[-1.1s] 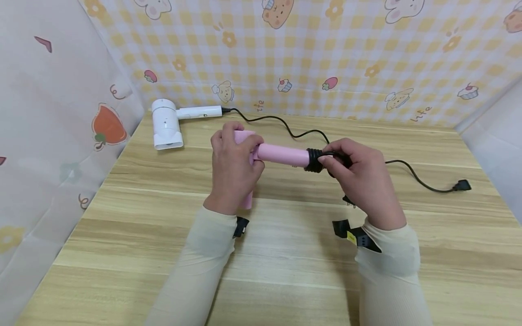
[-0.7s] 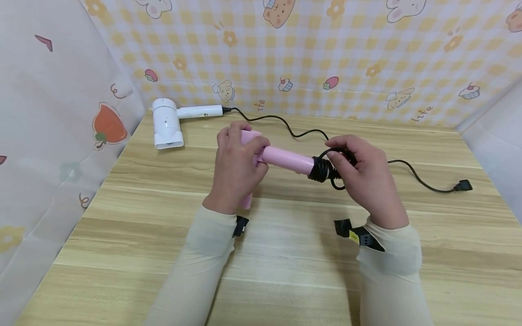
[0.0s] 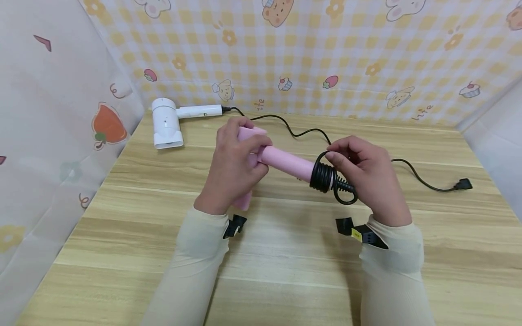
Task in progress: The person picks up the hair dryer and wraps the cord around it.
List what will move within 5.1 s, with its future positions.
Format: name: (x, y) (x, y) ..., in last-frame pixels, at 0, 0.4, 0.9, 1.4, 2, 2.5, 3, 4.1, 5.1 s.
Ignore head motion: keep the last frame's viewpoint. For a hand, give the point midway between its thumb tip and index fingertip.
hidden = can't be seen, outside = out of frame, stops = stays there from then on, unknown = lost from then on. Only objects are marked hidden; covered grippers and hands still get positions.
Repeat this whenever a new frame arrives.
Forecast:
pink hair dryer: (265, 155) (264, 153) (257, 147) (259, 146) (259, 152) (261, 153) (262, 160) (261, 169) (259, 170)
left hand: (263, 154) (261, 154) (256, 149) (258, 148) (256, 153) (257, 152) (260, 154) (262, 156) (247, 144)
right hand: (325, 154) (318, 158) (315, 165) (310, 165) (303, 173) (301, 171) (306, 173) (305, 182) (304, 171)

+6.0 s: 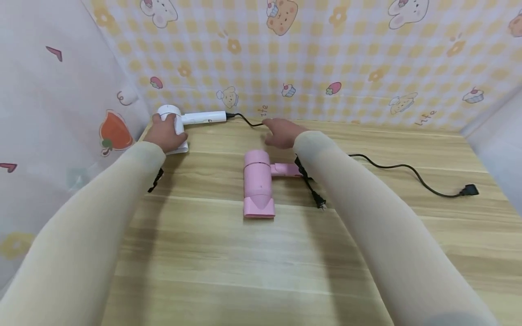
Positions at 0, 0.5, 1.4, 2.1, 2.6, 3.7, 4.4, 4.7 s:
white hair dryer: (180, 121) (208, 131) (215, 135) (214, 135) (245, 146) (255, 147) stops
left hand: (175, 124) (200, 134) (212, 133) (213, 133) (240, 145) (251, 147) stops
right hand: (261, 130) (266, 134) (273, 138) (300, 129) (323, 143) (319, 169) (322, 165) (328, 159)

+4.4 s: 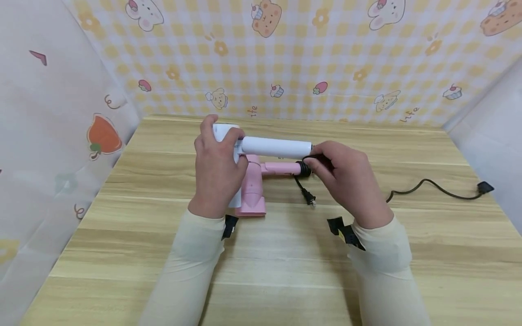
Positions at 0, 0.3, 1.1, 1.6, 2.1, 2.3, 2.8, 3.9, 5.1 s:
right hand: (307, 162) (313, 156) (316, 155) (313, 156) (310, 159) (310, 171) (311, 167) (307, 161) (313, 161)

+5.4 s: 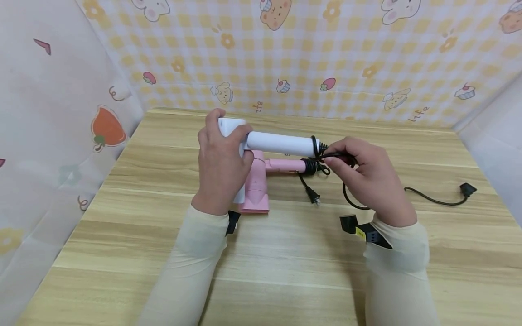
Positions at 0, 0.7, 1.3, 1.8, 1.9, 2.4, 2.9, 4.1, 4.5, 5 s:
white hair dryer: (247, 142) (249, 144) (254, 146) (257, 148) (256, 147) (255, 147) (253, 145) (249, 143) stops
left hand: (245, 141) (247, 142) (254, 144) (255, 146) (255, 146) (255, 146) (252, 144) (250, 139) stops
right hand: (323, 160) (328, 149) (332, 144) (328, 150) (327, 151) (323, 152) (319, 163) (312, 163) (307, 167) (313, 176)

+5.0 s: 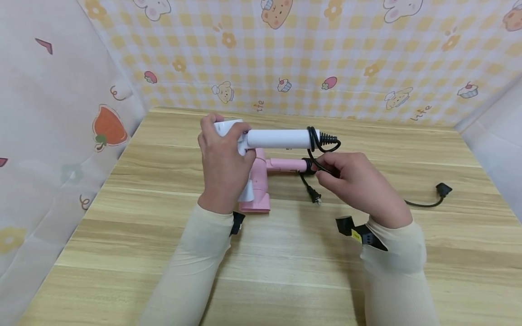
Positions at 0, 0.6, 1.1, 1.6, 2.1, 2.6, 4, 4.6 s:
white hair dryer: (246, 141) (250, 142) (251, 141) (253, 142) (259, 145) (260, 145) (255, 140) (249, 138)
left hand: (247, 138) (250, 140) (250, 140) (250, 141) (256, 143) (258, 143) (255, 139) (250, 137)
right hand: (314, 175) (322, 167) (329, 162) (331, 155) (336, 148) (337, 145) (320, 156) (314, 168)

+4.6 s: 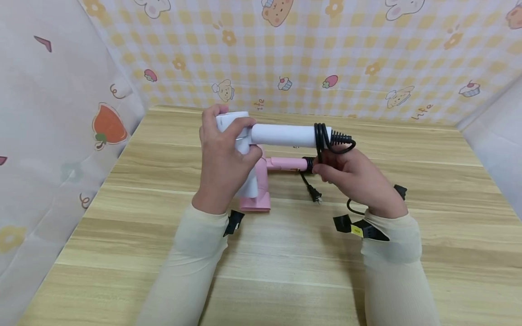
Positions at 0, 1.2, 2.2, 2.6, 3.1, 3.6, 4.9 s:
white hair dryer: (250, 137) (249, 139) (255, 142) (256, 143) (260, 145) (263, 146) (260, 143)
left hand: (251, 136) (248, 138) (253, 141) (254, 142) (258, 144) stops
right hand: (315, 168) (314, 169) (323, 158) (326, 153) (329, 150) (333, 145) (326, 145)

